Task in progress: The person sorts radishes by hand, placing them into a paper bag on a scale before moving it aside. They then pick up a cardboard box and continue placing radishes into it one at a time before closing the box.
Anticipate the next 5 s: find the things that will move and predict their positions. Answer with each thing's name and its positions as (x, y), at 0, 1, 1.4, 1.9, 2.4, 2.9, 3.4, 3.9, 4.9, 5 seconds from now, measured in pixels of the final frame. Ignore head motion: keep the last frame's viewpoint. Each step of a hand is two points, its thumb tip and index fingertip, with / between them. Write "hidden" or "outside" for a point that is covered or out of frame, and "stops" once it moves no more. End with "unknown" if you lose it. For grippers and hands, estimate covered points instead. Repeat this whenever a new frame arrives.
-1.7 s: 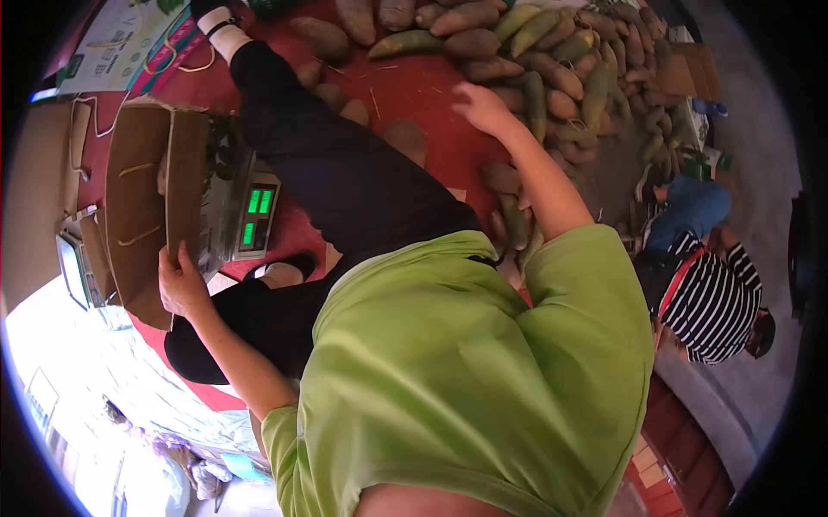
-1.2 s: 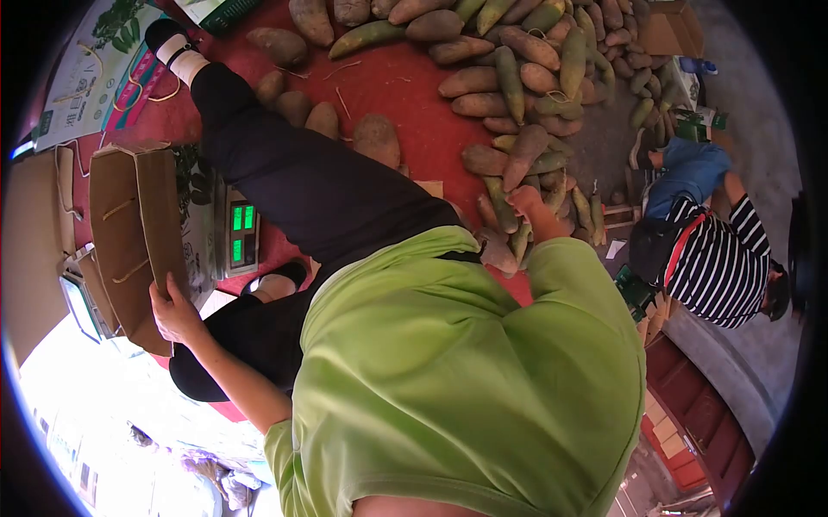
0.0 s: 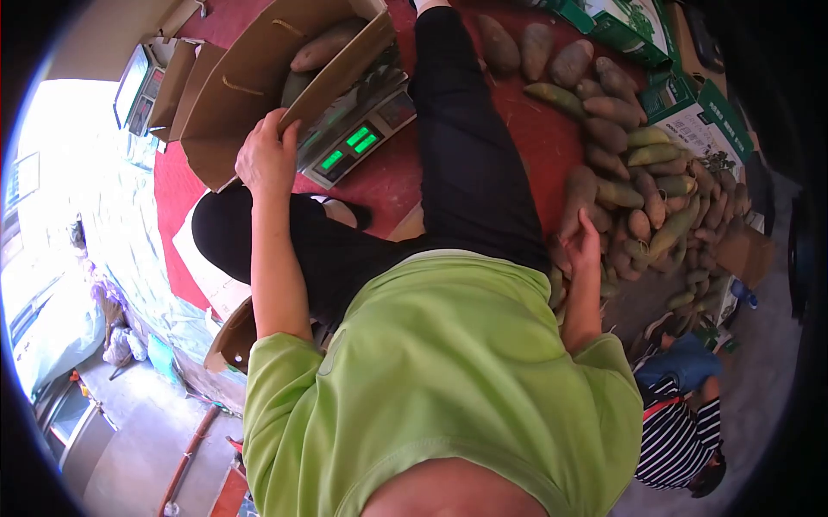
brown paper bag with yellow handles: (285, 90) (277, 88) (273, 86) (282, 89) (285, 80) (273, 78) (264, 84) (229, 103) (209, 272) (204, 277)
long reddish-brown radish: (578, 200) (425, 4) (274, 94) (275, 111) (276, 125) (277, 137) stops
left hand: (294, 121)/(283, 114) (275, 133)/(268, 125) (275, 135)/(268, 127) (280, 128)/(272, 123) (270, 121)/(264, 117) (166, 150)/(154, 155) (207, 163)/(209, 178) (179, 179)/(185, 183) (191, 304)/(193, 305) (202, 290)/(202, 288)
right hand: (583, 212)/(575, 208) (444, 15)/(434, 8) (268, 67)/(277, 47) (539, 87)/(537, 78) (555, 201)/(551, 201) (509, 50)/(507, 53) (362, 3)/(392, 7) outside (214, 164)/(228, 164) (244, 134)/(256, 134)

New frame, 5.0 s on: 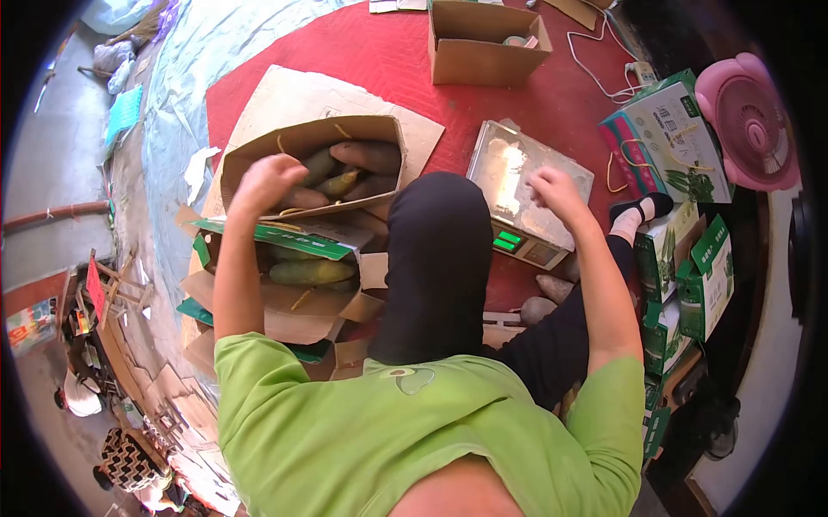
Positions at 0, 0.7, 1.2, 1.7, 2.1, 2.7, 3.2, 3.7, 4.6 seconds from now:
brown paper bag with yellow handles: (317, 168) (318, 168) (308, 187) (297, 178) stops
green and white cardboard box: (702, 280) (702, 280) (702, 280) (702, 280) (702, 280) (702, 280) (704, 281) (688, 289) (684, 343)
left hand: (302, 175)/(296, 168) (338, 215)/(332, 208) (305, 232)/(307, 227) (564, 233)/(576, 221) (538, 271)/(545, 260) (554, 256)/(559, 244) (564, 258)/(566, 247) (565, 261)/(569, 248) (554, 265)/(561, 249)
right hand: (530, 178)/(529, 187) (639, 277)/(634, 274) (618, 342)/(616, 340) (560, 347)/(557, 348) (562, 357)/(559, 356) (665, 299)/(666, 298) (682, 282)/(687, 289) (654, 308)/(657, 307) (693, 395)/(697, 387)

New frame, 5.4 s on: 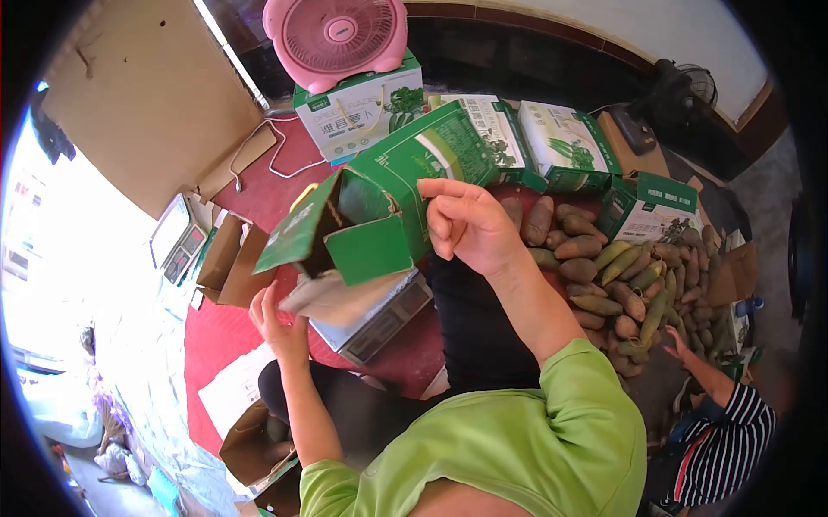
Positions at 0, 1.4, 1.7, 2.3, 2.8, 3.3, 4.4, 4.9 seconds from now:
green and white cardboard box: (382, 200) (368, 260) (383, 261) (374, 262) (378, 262) (375, 255) (348, 260) (358, 263)
plump brown radish: hidden (576, 378) (576, 378) (576, 378) (576, 378) (560, 381) (467, 209) (356, 279)
left hand: (306, 308)/(285, 285) (320, 311)/(325, 293) (335, 307)/(337, 292) (304, 329)/(297, 319) (319, 322)/(314, 310) (313, 329)/(320, 305) (317, 339)/(321, 316) (318, 338)/(323, 315)
right hand: (445, 197)/(419, 185) (525, 351)/(525, 347) (531, 372)/(531, 373) (589, 399)/(589, 397) (578, 395)/(590, 383) (560, 402)/(575, 389) (482, 221)/(481, 200) (362, 268)/(358, 260)

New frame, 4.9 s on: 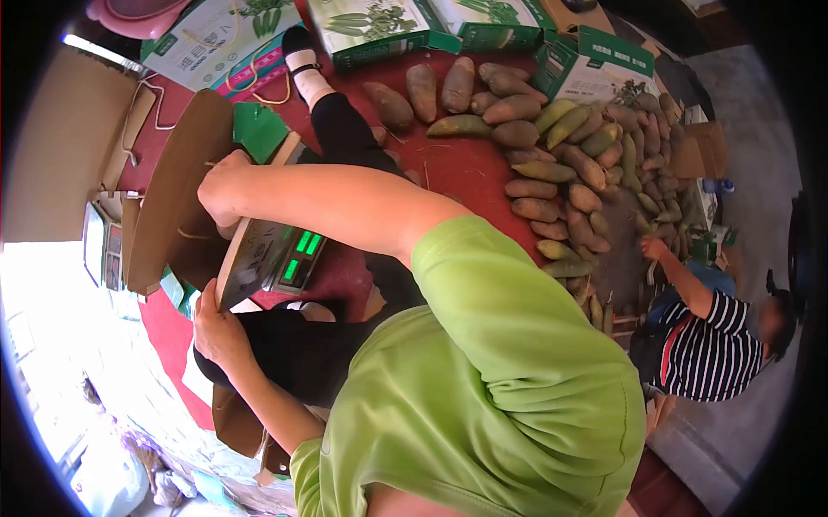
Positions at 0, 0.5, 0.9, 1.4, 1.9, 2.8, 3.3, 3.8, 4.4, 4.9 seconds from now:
green and white cardboard box: (213, 213) (240, 205) (244, 207) (240, 200) (231, 199) (215, 208) (213, 209) (240, 200) (243, 206) (234, 205)
green radish: (533, 288) (533, 288) (533, 288) (533, 288) (519, 292) (322, 72) hidden hidden hidden hidden
tapered brown radish: hidden hidden (520, 303) (520, 303) (520, 303) (520, 303) (520, 303) (520, 303) (520, 303) (500, 308)
right hand: (230, 211)/(227, 201) (435, 119)/(433, 106) (528, 258)/(531, 258) (521, 284)/(525, 267) (514, 286)/(517, 271) (358, 66)/(366, 13) (226, 170)/(209, 161) (483, 149)/(481, 140) (525, 277)/(525, 276) (498, 303)/(500, 292)

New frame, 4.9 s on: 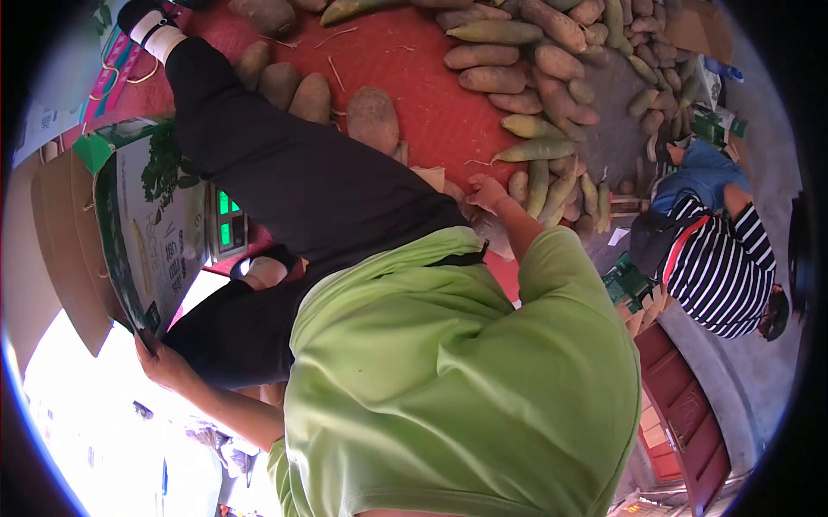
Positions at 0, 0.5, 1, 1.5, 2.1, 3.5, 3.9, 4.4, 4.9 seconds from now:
green and white cardboard box: (123, 233) (122, 227) (125, 228) (121, 230) (123, 234) (105, 260) (110, 267) (115, 280) (116, 278)
tapered brown radish: (468, 207) (461, 202) (466, 203) (460, 194) (428, 105) (408, 60) (127, 22) (133, 213) (146, 213)
left hand: (144, 332)/(139, 329) (145, 331)/(139, 327) (144, 332)/(137, 326) (144, 332)/(137, 327) (145, 331)/(136, 324) (105, 364)/(101, 360) (136, 325)/(105, 339) (143, 327)/(105, 334) (140, 325)/(106, 322)
right hand: (466, 199)/(468, 183) (439, 187)/(435, 170) (445, 201)/(443, 194) (422, 179)/(429, 161) (431, 107)/(459, 98) (408, 68)/(417, 68) (72, 82)/(96, 35) (93, 269)/(87, 239) (80, 275)/(74, 265)

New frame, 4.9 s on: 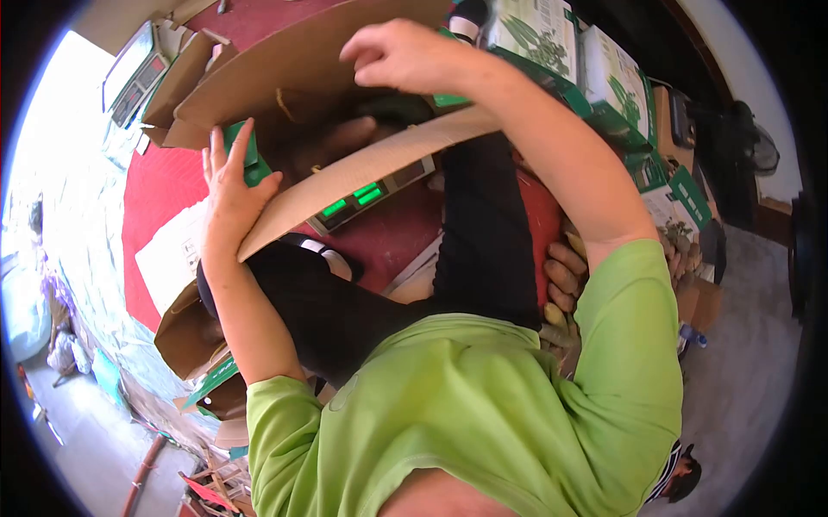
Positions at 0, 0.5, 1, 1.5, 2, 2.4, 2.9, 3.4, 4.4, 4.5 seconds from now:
green and white cardboard box: (323, 123) (364, 116) (358, 115) (344, 115) (358, 111) (352, 108) (350, 107) (341, 111) stops
long brown radish: hidden hidden hidden (485, 318) (510, 301) (534, 285) (569, 72) (389, 126) stops
small brown radish: (536, 346) (536, 346) (536, 346) (536, 346) hidden hidden hidden hidden (517, 344) (510, 343)
left hand: (274, 177)/(251, 121) (266, 154)/(248, 118) (224, 137)/(214, 127) (221, 139)/(211, 127) (272, 159)/(241, 116) (281, 166)/(235, 116) (287, 164)/(237, 112) (276, 159)/(235, 115) (251, 153)/(231, 125) (247, 155)/(227, 124)
right hand: (366, 76)/(352, 59) (561, 222)/(560, 212) (504, 308)/(509, 295) (483, 312)/(489, 302) (493, 321)/(498, 314) (541, 282)/(551, 273) (613, 104)/(630, 78) (427, 65)/(427, 46) (510, 335)/(514, 330) (503, 339)/(507, 332)

